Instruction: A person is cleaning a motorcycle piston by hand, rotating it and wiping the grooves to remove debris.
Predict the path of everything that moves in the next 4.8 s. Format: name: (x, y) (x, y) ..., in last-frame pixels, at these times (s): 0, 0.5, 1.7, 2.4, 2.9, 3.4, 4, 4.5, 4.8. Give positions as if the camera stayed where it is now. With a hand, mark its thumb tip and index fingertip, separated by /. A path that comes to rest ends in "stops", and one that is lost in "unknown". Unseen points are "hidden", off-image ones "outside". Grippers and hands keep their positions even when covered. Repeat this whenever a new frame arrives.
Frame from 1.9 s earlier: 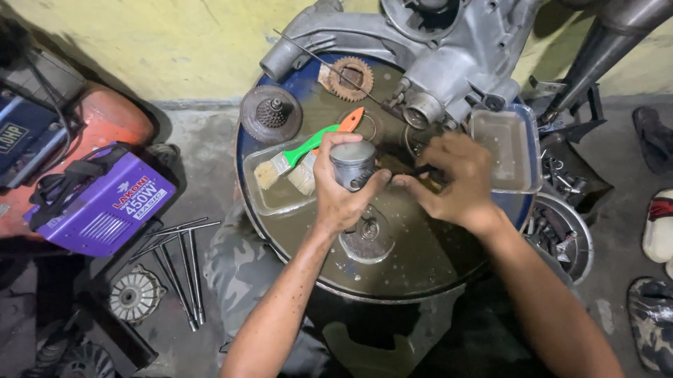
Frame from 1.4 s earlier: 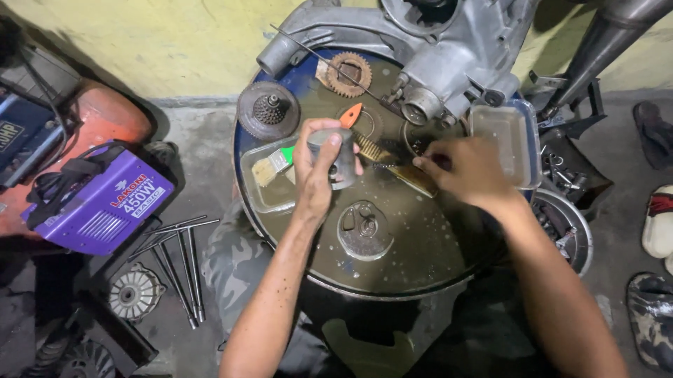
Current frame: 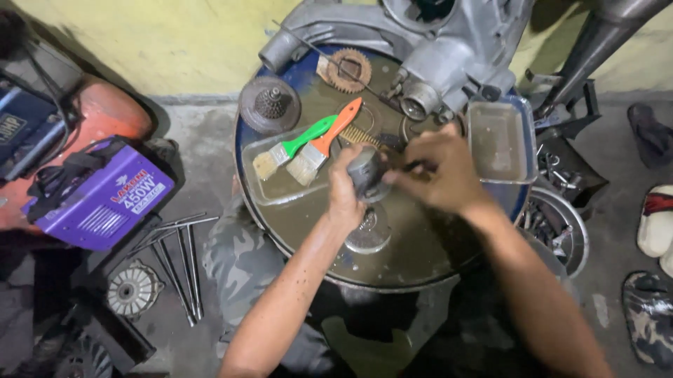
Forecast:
gray metal piston: (368, 174) (368, 174) (363, 177) (358, 177) (346, 154) (346, 160) (334, 148) (335, 152) (342, 154)
small black cleaning brush: (405, 168) (407, 154) (403, 146) (407, 149) (433, 135) (410, 176) (398, 150) (395, 151) (425, 144)
left hand: (355, 144)/(371, 147) (362, 142)/(376, 147) (352, 144)/(368, 153) (350, 138)/(372, 149) (328, 128)/(359, 139) (339, 124)/(359, 133) (316, 119)/(344, 133) (320, 123)/(342, 133) (326, 121)/(351, 131)
right hand: (382, 178)/(410, 177) (394, 151)/(428, 154) (382, 155)/(413, 149) (396, 146)/(433, 150) (429, 128)/(454, 149) (398, 179)/(402, 176) (395, 167)/(392, 166) (401, 164)/(396, 165) (420, 142)/(417, 147)

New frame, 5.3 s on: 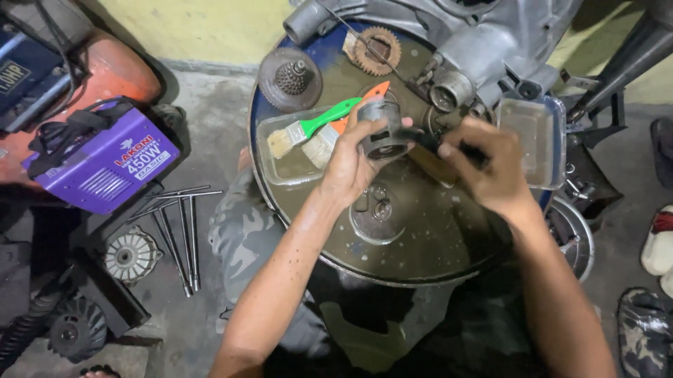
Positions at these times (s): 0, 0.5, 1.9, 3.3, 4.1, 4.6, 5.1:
gray metal piston: (382, 130) (380, 119) (390, 150) (387, 143) (386, 147) (394, 153) (399, 154)
small black cleaning brush: (441, 143) (442, 134) (436, 164) (457, 167) hidden hidden hidden
left hand: (385, 120)/(382, 98) (399, 130)/(384, 96) (391, 169)/(402, 134) (391, 156)/(394, 128) (395, 155)/(400, 131) (402, 165)/(407, 134) (392, 165)/(406, 134)
right hand: (440, 146)/(442, 153) (441, 135)/(445, 148) (423, 152)/(432, 172) (378, 182)/(367, 144) (407, 179)/(393, 134) (417, 190)/(408, 139) (394, 213)/(383, 165)

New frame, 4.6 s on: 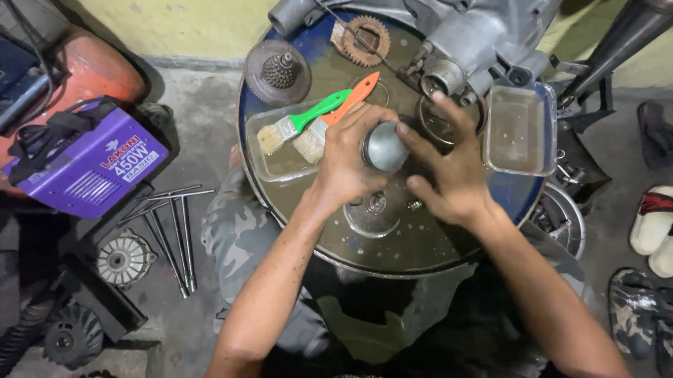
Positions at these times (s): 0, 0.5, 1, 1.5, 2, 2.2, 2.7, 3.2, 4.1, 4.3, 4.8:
gray metal piston: (385, 147) (390, 148) (385, 152) (383, 147) (386, 151) (386, 150) (384, 151) (392, 155) (377, 123) (374, 116) (372, 129)
left hand: (394, 159)/(397, 127) (384, 159)/(396, 127) (394, 167)/(393, 132) (407, 149)/(395, 128) (402, 157)/(397, 129) (403, 163)/(397, 128) (413, 165)/(397, 131) (411, 175)/(403, 133) (398, 123)/(372, 93) (380, 115)/(368, 96) (374, 133)/(378, 94)
right hand: (409, 184)/(399, 132) (387, 208)/(374, 159) (394, 184)/(390, 129) (404, 187)/(391, 135) (407, 186)/(396, 129) (398, 199)/(404, 121) (405, 201)/(395, 135) (434, 160)/(412, 112) (413, 170)/(411, 166) (406, 174)/(411, 165) (399, 175)/(395, 160)

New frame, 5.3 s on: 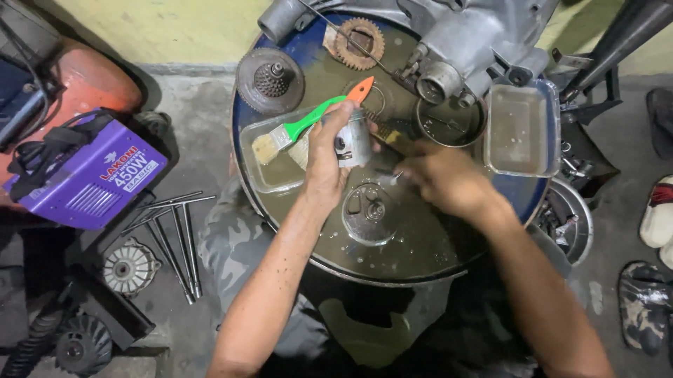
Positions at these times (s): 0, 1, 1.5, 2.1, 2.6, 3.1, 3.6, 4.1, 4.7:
gray metal piston: (350, 140) (368, 156) (379, 171) (376, 171) stops
small black cleaning brush: (400, 174) (402, 148) (412, 144) (408, 158) (412, 153) (396, 171) (394, 171) (389, 172) (398, 166)
left hand: (348, 107)/(357, 105) (347, 113)/(381, 125) (371, 126)/(390, 144) (379, 130)/(395, 141) (368, 132)/(383, 149) (362, 134)/(376, 140) (358, 127)/(374, 126) (365, 132)/(379, 135) (364, 135)/(383, 139)
right hand: (406, 175)/(404, 173) (407, 151)/(404, 158) (423, 141)/(421, 142) (415, 155)/(413, 159) (419, 147)/(417, 148) (403, 182)/(394, 174) (396, 170)/(395, 177) (392, 167)/(390, 176) (406, 163)/(403, 166)

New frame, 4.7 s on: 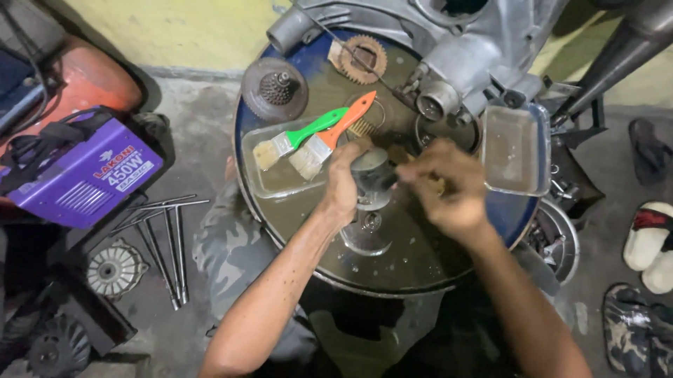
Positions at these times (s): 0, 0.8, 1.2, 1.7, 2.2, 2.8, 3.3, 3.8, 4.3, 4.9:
gray metal piston: (372, 178) (375, 183) (372, 182) (377, 182) (383, 177) (389, 167) (388, 172) (384, 171) (380, 165) (378, 163)
small black cleaning brush: (397, 177) (415, 163) (397, 186) (402, 183) (408, 179) (426, 171) (428, 168) (424, 169) stops
left hand: (366, 146)/(383, 152) (375, 144)/(386, 161) (363, 143)/(370, 154) (378, 148)/(386, 156) (402, 126)/(389, 138) (427, 187)/(407, 146) (415, 171)/(403, 147) (415, 171)/(400, 148) (423, 171)/(398, 143) (415, 169)/(388, 141)
right hand: (406, 175)/(402, 178) (419, 160)/(418, 160) (395, 183)/(396, 184) (396, 183)/(402, 186) (399, 178)/(407, 183) (415, 167)/(417, 175) (416, 167)/(416, 169) (416, 168)/(416, 169) stops

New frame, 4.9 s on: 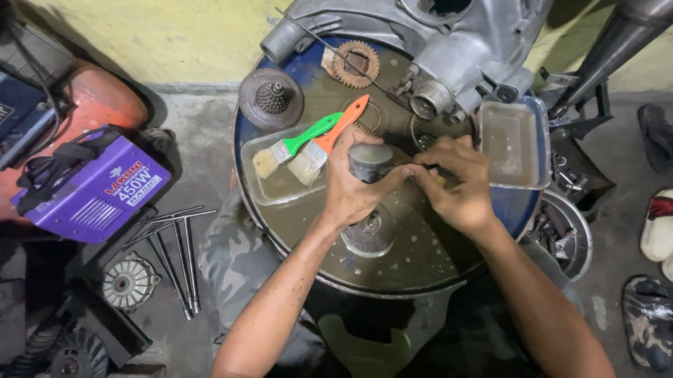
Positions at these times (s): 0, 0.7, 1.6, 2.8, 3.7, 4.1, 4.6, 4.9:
gray metal piston: (370, 165) (361, 160) (372, 157) (364, 168) (357, 169) (375, 184) stops
small black cleaning brush: (410, 165) (413, 162) (398, 189) (442, 197) (389, 190) (411, 164) (410, 163) (404, 163)
left hand: (406, 169)/(379, 142) (402, 163)/(366, 142) (396, 165)/(372, 124) (357, 139)/(376, 135) (323, 121)/(378, 140) (373, 150)/(388, 163) (373, 148)/(389, 163) (368, 143)/(384, 157)
right hand: (406, 165)/(413, 168) (405, 159)/(409, 160) (407, 196)/(417, 197) (384, 185)/(388, 178) (388, 188)/(387, 184) (417, 162)/(415, 160) (415, 158)/(412, 162) (408, 160)/(403, 164)

